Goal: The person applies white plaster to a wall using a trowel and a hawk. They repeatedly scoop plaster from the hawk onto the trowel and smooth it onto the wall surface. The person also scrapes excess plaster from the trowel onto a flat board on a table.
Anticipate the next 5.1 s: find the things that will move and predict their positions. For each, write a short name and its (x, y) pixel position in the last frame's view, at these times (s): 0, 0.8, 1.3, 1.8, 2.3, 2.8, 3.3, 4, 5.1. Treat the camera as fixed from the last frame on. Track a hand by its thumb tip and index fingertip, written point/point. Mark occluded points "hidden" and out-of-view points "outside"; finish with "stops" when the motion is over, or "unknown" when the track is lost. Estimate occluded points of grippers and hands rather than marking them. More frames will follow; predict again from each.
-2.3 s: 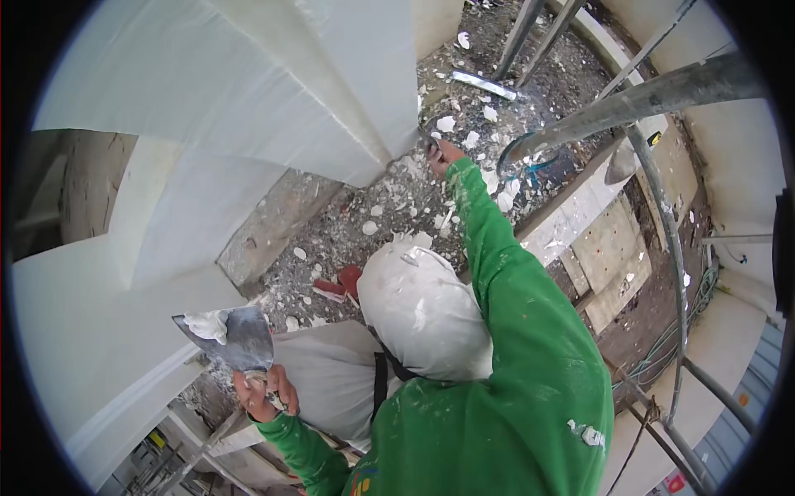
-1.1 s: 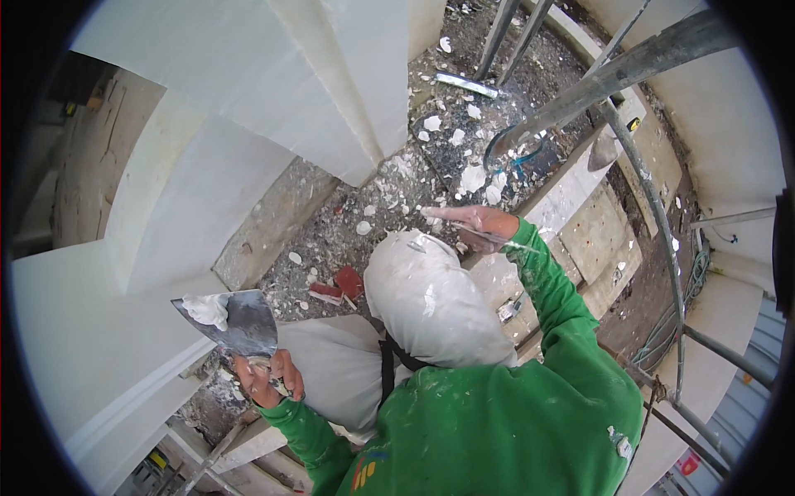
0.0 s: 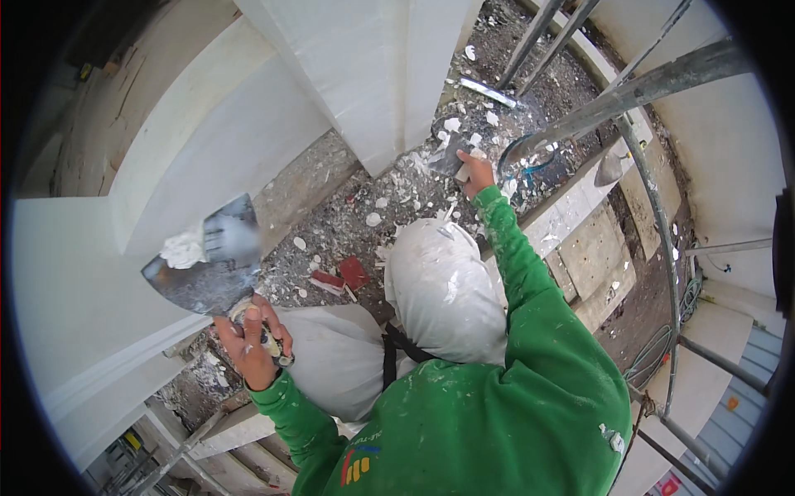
wide metal putty knife with handle: (217, 273) (231, 277) (231, 278) (231, 271) (228, 288) (250, 259) (300, 267) (241, 275) (256, 267)
small rectangular steel scraper: (452, 161) (419, 135) (430, 148) (439, 152) (422, 142) (439, 66) (549, 27) (443, 156) (446, 57)
left hand: (248, 307)/(234, 288) (262, 308)/(260, 307) (262, 310)/(258, 303) (261, 303)/(257, 293) (263, 318)/(258, 305) (280, 297)/(274, 279) (286, 320)/(305, 278) (260, 315)/(251, 287) (271, 310)/(269, 276)
right hand: (461, 149)/(460, 153) (428, 124)/(427, 122) (438, 145)/(436, 143) (450, 151)/(450, 147) (434, 137)/(431, 134) (464, 52)/(452, 48) (591, 120)/(578, 95) (455, 151)/(453, 149) (475, 34)/(463, 36)

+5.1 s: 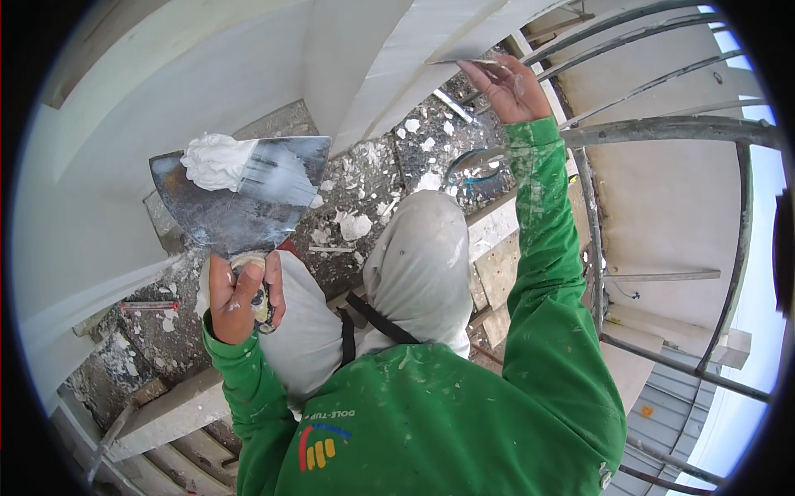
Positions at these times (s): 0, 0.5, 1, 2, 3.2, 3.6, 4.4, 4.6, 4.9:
wide metal putty knife with handle: (240, 208) (295, 232) (214, 209) (220, 217) (261, 204) (303, 235) (270, 151) (268, 166) (253, 190)
small rectangular steel scraper: (465, 63) (590, 94) (509, 138) (396, 138) (439, 197) (496, 180) (527, 136) (502, 133) (433, 163)
left hand: (253, 264)/(250, 223) (266, 293)/(287, 229) (218, 271)/(211, 212) (244, 271)/(220, 233) (272, 258)/(268, 230) (301, 282)/(303, 240) (287, 216)/(281, 180) (284, 226)/(276, 197) (275, 247)/(267, 218)
right hand: (500, 55)/(485, 52) (595, 150)/(597, 141) (521, 162)/(515, 156) (398, 151)/(394, 140) (448, 189)/(454, 187) (508, 171)/(502, 168) (550, 141)/(539, 131) (513, 146)/(508, 147) (447, 160)/(444, 160)

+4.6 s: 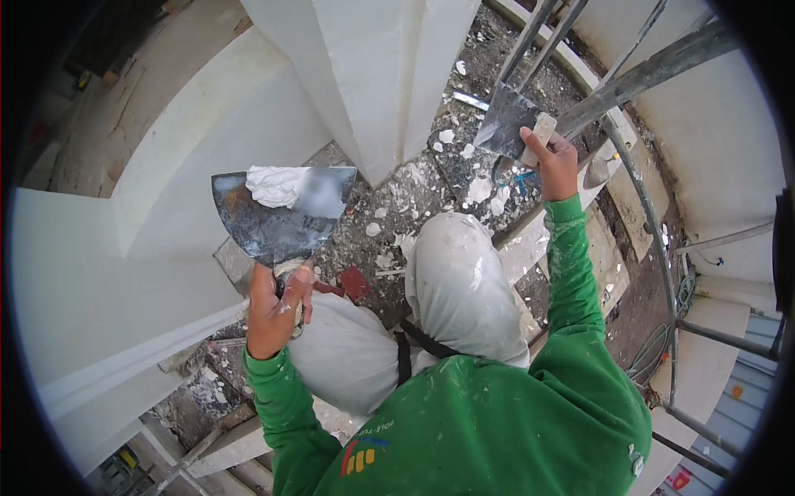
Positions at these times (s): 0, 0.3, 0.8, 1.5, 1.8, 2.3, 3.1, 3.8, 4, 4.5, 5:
wide metal putty knife with handle: (281, 223) (279, 242) (271, 264) (268, 257) (273, 251) (259, 271) (289, 251) (319, 210) (238, 223) (231, 270) (236, 267)
small rectangular steel scraper: (513, 125) (469, 170) (426, 167) (428, 140) (459, 111) (430, 160) (501, 114) (378, 185) (419, 180) (427, 147) (438, 172)
left hand: (302, 269)/(296, 246) (305, 285)/(297, 262) (301, 300)/(290, 279) (295, 296)/(291, 276) (299, 294)/(293, 272) (288, 314)/(278, 288) (297, 308)/(305, 275) (330, 272)/(322, 243) (277, 270)/(265, 246) (256, 306)/(249, 291) (261, 308)/(252, 290)
right hand: (527, 135)/(525, 138) (481, 164)/(479, 165) (432, 163)/(432, 163) (432, 131)/(429, 128) (470, 118)/(467, 112) (437, 158)/(436, 155) (519, 129)/(511, 116) (420, 214)/(374, 200) (443, 194)/(423, 180) (419, 158)/(430, 146) (434, 175)/(438, 169)

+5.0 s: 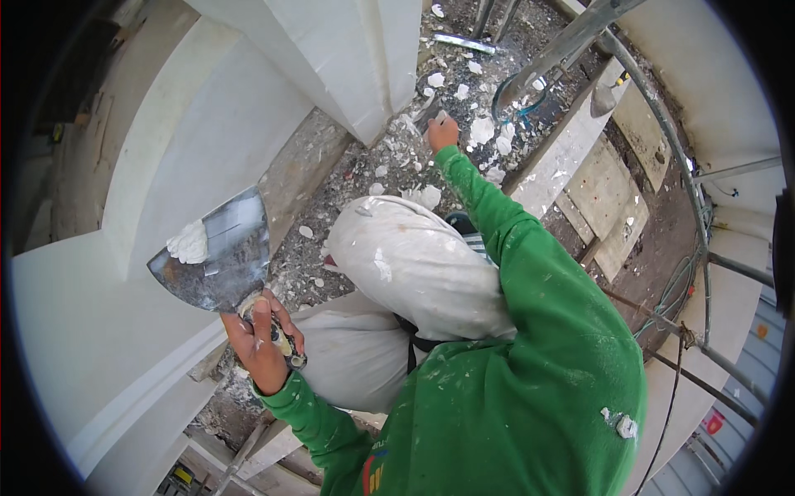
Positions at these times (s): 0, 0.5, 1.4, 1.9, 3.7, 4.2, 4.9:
wide metal putty knife with handle: (224, 263) (217, 264) (226, 257) (222, 258) (224, 231) (310, 253) (378, 304)
small rectangular steel scraper: (434, 118) (409, 104) (427, 116) (412, 107) (476, 93) (398, 185) (405, 216)
left hand: (258, 301)/(246, 283) (253, 296)/(242, 279) (263, 287)/(248, 267) (258, 286)/(252, 273) (256, 277)/(236, 245) (301, 261)/(287, 227) (329, 328)/(359, 284)
right hand: (430, 122)/(433, 115) (418, 97)/(414, 95) (439, 112)/(437, 109) (422, 102)/(418, 98) (494, 87)/(492, 88) (430, 154)/(415, 148) (458, 223)/(404, 198)

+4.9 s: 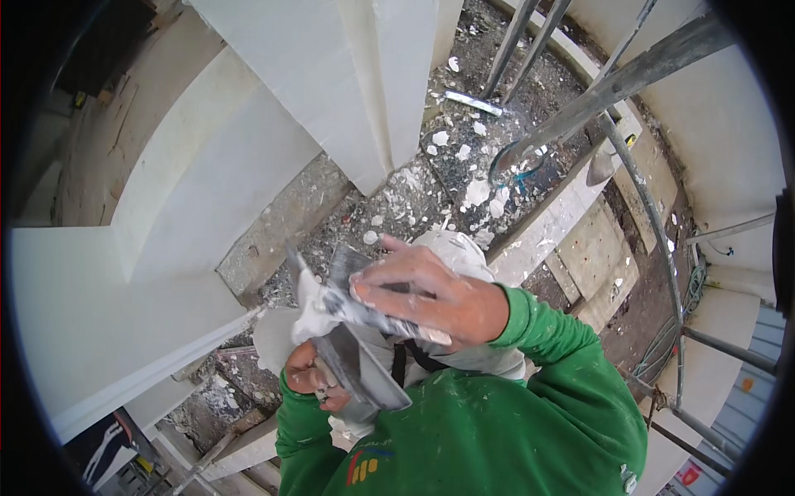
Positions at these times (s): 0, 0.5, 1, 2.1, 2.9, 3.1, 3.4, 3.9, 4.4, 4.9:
wide metal putty knife with handle: (348, 360) (284, 267) (244, 280) (224, 305) (295, 304) (321, 312) (246, 254) (233, 269) (206, 295) (207, 308)
small rectangular steel scraper: (373, 304) (365, 223) (436, 174) (412, 138) (429, 195) (358, 271) (416, 152) (433, 177) (421, 172) (409, 165)
left hand: (307, 373)/(335, 341) (327, 317)/(318, 294) (260, 319)/(255, 308) (254, 341)/(248, 328) (285, 354)/(298, 316) (293, 359)/(313, 324) (265, 304)/(276, 291) (262, 297)/(262, 289) (237, 324)/(240, 326) (239, 335)/(240, 330)
right hand: (418, 310)/(372, 295) (398, 264)/(357, 260) (448, 163)/(443, 163) (422, 128)/(419, 124) (439, 259)/(439, 234) (401, 280)/(339, 267) (446, 157)/(430, 145) (448, 173)/(436, 170) (428, 170)/(426, 167) (416, 158)/(413, 154)

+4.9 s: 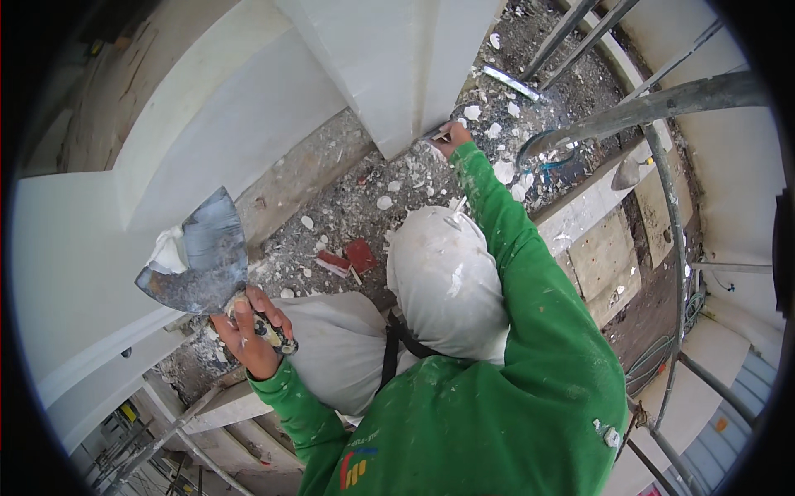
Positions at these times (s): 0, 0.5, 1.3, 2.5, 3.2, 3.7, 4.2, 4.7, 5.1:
wide metal putty knife with handle: (204, 267) (218, 240) (281, 317) (232, 254) (231, 259) (249, 245) (334, 327) (242, 268) (238, 282)
small rectangular steel scraper: (436, 134) (461, 72) (279, 285) (449, 140) (459, 92) outside (359, 305) (466, 145) (442, 132)
left hand: (237, 300)/(238, 293) (249, 277)/(240, 251) (264, 334)/(275, 295) (255, 300)/(247, 276) (255, 302)/(248, 277) (266, 292)/(265, 265) (282, 355)/(316, 301) (263, 314)/(257, 284) (260, 329)/(252, 302)
right hand: (445, 128)/(441, 123) (476, 59)/(469, 57) (357, 303)/(285, 276) (453, 136)/(452, 135) (482, 84)/(474, 82) outside (400, 312)/(345, 294) (475, 141)/(473, 138) (451, 130)/(447, 125)

